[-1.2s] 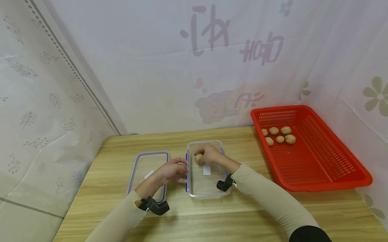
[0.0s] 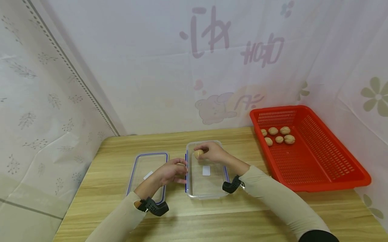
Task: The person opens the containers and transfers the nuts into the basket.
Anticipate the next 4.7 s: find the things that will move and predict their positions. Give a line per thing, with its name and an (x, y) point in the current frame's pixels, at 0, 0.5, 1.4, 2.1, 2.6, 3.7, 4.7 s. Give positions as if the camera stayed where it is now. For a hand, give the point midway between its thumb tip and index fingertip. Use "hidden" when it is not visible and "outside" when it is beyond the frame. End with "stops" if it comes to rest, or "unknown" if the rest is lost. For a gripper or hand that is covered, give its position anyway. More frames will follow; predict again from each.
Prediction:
walnut: (199, 154) (201, 153) (219, 148) (246, 143) (266, 136) (274, 147) (274, 153)
right hand: (191, 154) (192, 153) (211, 148) (239, 143) (260, 137) (268, 146) (266, 154)

